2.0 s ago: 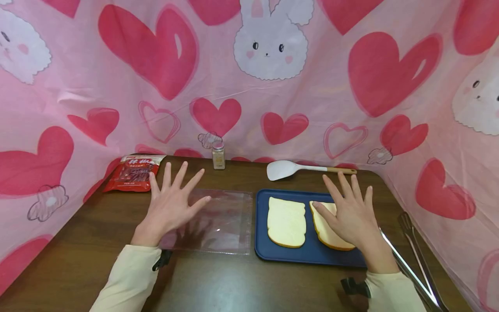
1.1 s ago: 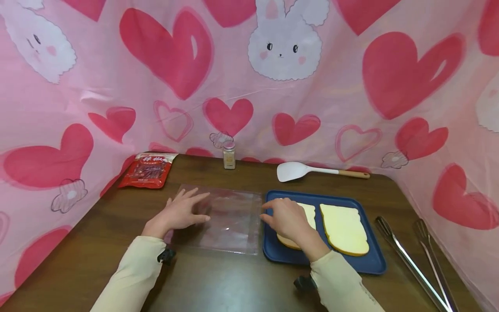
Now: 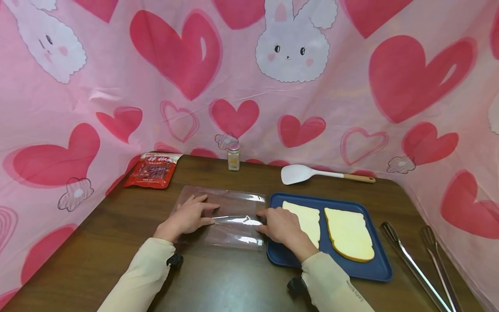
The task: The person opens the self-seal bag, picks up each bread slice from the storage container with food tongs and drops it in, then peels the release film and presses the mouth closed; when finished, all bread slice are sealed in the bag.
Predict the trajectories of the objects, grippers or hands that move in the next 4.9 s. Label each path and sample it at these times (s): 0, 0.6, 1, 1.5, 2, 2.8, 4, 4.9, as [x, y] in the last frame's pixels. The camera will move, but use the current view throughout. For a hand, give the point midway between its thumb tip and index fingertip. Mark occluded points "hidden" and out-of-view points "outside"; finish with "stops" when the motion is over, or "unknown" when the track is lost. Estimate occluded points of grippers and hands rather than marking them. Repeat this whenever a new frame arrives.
left hand: [216, 216] [212, 215] [210, 211] [206, 203] [203, 202] [207, 210] stops
right hand: [256, 225] [256, 226] [257, 226] [257, 226] [257, 226] [266, 219] unknown

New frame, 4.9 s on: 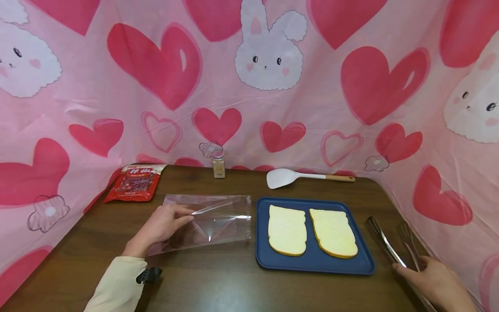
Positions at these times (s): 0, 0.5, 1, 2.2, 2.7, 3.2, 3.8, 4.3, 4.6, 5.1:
white bread slice: [287, 230] [287, 230] [287, 230] [285, 227] [285, 226] [286, 227] [285, 227] [284, 224] [278, 218] [264, 215]
metal food tongs: [406, 263] [373, 251] [322, 267] [321, 267] [318, 264] [316, 259] [317, 259] [316, 260] [313, 248] [303, 233]
right hand: [416, 272] [378, 253] [323, 274] [319, 279] [316, 274] [316, 263] [314, 267] [316, 270] [320, 263] [312, 240]

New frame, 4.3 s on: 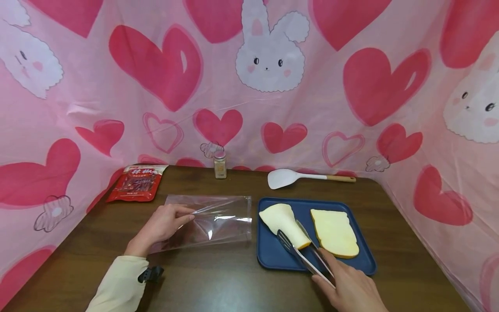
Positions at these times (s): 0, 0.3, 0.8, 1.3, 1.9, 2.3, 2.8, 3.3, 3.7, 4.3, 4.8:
white bread slice: [285, 225] [279, 219] [265, 217] [254, 224] [241, 222] [231, 224] [224, 225] [223, 225] [219, 222] [205, 224] [206, 223]
metal food tongs: [317, 261] [313, 249] [304, 234] [296, 230] [286, 223] [274, 222] [266, 223] [267, 225] [262, 222] [248, 223] [248, 223]
right hand: [317, 270] [320, 264] [312, 241] [302, 237] [290, 227] [278, 224] [269, 226] [270, 227] [266, 225] [251, 225] [253, 227]

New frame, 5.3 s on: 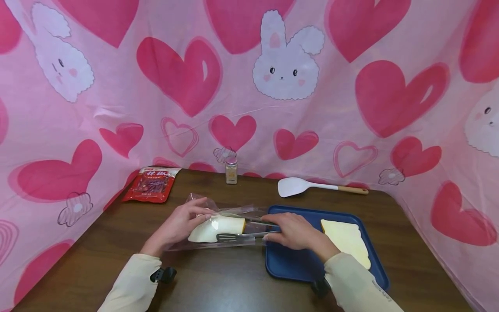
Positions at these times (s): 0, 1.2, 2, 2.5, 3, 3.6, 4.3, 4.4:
metal food tongs: [258, 228] [252, 224] [248, 226] stops
right hand: [263, 232] [256, 228] [251, 229] [249, 229] [252, 229] stops

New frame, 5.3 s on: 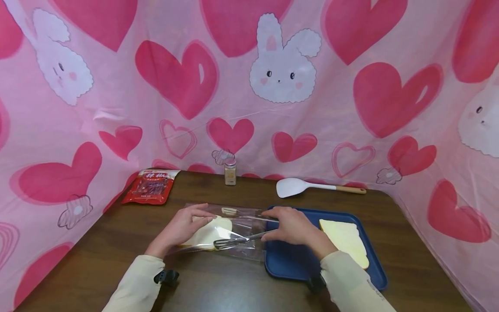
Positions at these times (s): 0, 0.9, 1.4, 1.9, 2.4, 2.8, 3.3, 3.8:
metal food tongs: [257, 227] [310, 231] [361, 249] [379, 272] [375, 285] [379, 280] [375, 276] [369, 273]
right hand: [262, 230] [316, 235] [371, 258] [394, 295] [385, 309] [392, 303] [388, 295] [384, 291]

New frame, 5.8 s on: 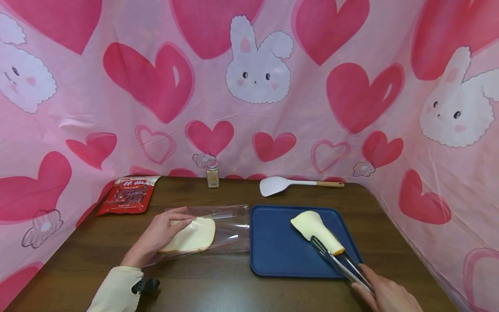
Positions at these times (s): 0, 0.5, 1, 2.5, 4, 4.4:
white bread slice: [317, 232] [308, 225] [270, 222] [250, 229] [213, 227] [205, 226]
metal food tongs: [349, 267] [340, 256] [307, 238] [290, 232] [255, 228] [245, 228]
right hand: [357, 284] [354, 272] [321, 249] [298, 238] [260, 229] [251, 228]

